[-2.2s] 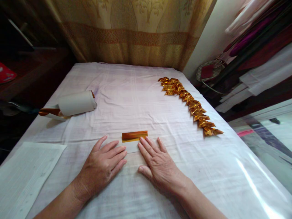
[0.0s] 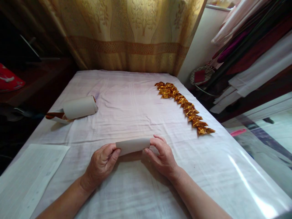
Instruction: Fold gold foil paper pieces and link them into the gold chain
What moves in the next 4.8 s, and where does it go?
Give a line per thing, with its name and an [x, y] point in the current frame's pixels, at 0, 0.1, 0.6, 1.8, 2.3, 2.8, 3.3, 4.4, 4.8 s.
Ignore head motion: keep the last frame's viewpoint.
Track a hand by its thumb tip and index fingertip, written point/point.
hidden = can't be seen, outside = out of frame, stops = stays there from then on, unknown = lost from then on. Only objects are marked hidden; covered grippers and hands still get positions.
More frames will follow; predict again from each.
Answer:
gold foil paper piece with white backing: [134, 147] [135, 150] [139, 147] [136, 144] [133, 143] [131, 142] stops
left hand: [118, 150]/[120, 151] [119, 150]/[120, 153] [130, 163]/[137, 151] [129, 158]/[132, 147] [127, 155]/[130, 150] [122, 151]/[130, 144] [133, 164]/[137, 151] [131, 164]/[136, 148] [132, 164]/[136, 148]
right hand: [147, 148]/[144, 146] [149, 147]/[146, 147] [150, 139]/[148, 130] [146, 150]/[141, 147] [141, 151]/[137, 150] [139, 140]/[139, 142] [138, 140]/[139, 141] [139, 138]/[140, 140] [140, 138]/[140, 139]

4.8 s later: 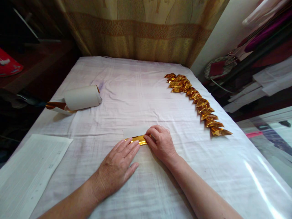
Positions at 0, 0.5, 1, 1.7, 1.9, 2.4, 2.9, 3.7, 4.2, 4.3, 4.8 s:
gold foil paper piece with white backing: [136, 137] [137, 137] [138, 137] [137, 138] [138, 138] [137, 139] [139, 138] [145, 135] stops
left hand: [136, 162]/[141, 146] [137, 162]/[141, 145] [140, 163]/[142, 146] [127, 166]/[131, 149] [126, 165]/[129, 149] [127, 165]/[130, 147] [121, 162]/[127, 148] [138, 145]/[140, 140] [137, 143]/[138, 141] [137, 142]/[137, 142] [137, 139]/[135, 141]
right hand: [146, 135]/[146, 136] [140, 140]/[145, 136] [151, 138]/[151, 128] [150, 138]/[150, 128] [152, 136]/[151, 127] [131, 162]/[129, 142] [148, 154]/[147, 136] [147, 143]/[143, 140] [145, 141]/[142, 143] [143, 142]/[141, 143] [142, 139]/[142, 141]

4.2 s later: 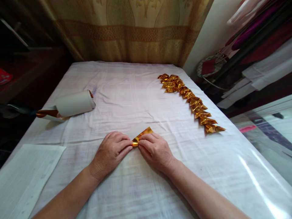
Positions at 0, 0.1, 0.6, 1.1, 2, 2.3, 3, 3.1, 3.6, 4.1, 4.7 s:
left hand: [132, 146]/[133, 145] [132, 145]/[132, 145] [132, 142]/[130, 144] [132, 141]/[130, 144] [133, 141]/[129, 144] [132, 141]/[130, 142] [131, 140]/[129, 141] [131, 140]/[130, 141] [130, 141]/[134, 140] [133, 143]/[134, 141] [132, 148]/[138, 143]
right hand: [139, 144]/[137, 146] [138, 145]/[136, 146] [138, 141]/[138, 144] [138, 141]/[137, 143] [136, 141]/[137, 143] [138, 141]/[138, 142] [136, 141]/[138, 143] [139, 141]/[139, 144] [153, 138]/[146, 134] [152, 138]/[144, 134] [142, 145]/[138, 144]

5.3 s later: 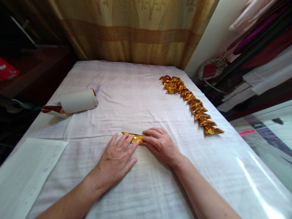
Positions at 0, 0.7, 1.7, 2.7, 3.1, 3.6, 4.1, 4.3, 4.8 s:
right hand: [144, 142]/[140, 139] [147, 141]/[142, 138] [142, 140]/[141, 138] [141, 134]/[144, 136] [140, 133]/[144, 136] [141, 132]/[142, 132] [146, 131]/[142, 133] [145, 132]/[142, 132] [139, 135]/[140, 132]

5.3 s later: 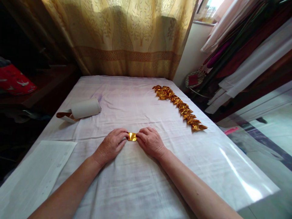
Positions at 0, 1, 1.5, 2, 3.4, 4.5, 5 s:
left hand: [125, 139]/[129, 137] [131, 144]/[131, 142] [129, 141]/[129, 141] [128, 137]/[128, 134] [127, 138]/[130, 134] [134, 151]/[133, 136] [134, 150]/[134, 135]
right hand: [137, 138]/[136, 137] [136, 146]/[138, 140] [137, 136]/[138, 138] [136, 133]/[139, 134] [137, 142]/[136, 130] [136, 142]/[135, 129] [141, 145]/[139, 133]

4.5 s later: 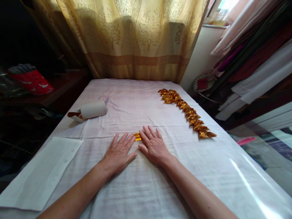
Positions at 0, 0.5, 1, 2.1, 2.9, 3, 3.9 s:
left hand: [136, 153]/[136, 138] [136, 153]/[137, 138] [130, 143]/[133, 138] [131, 145]/[131, 139] [131, 144]/[132, 143] [133, 147]/[134, 146] [135, 151]/[134, 147]
right hand: [138, 144]/[139, 131] [144, 149]/[142, 136] [146, 146]/[144, 141] [141, 149]/[138, 145] [140, 149]/[138, 149] [139, 150]/[138, 150] [138, 147]/[139, 149]

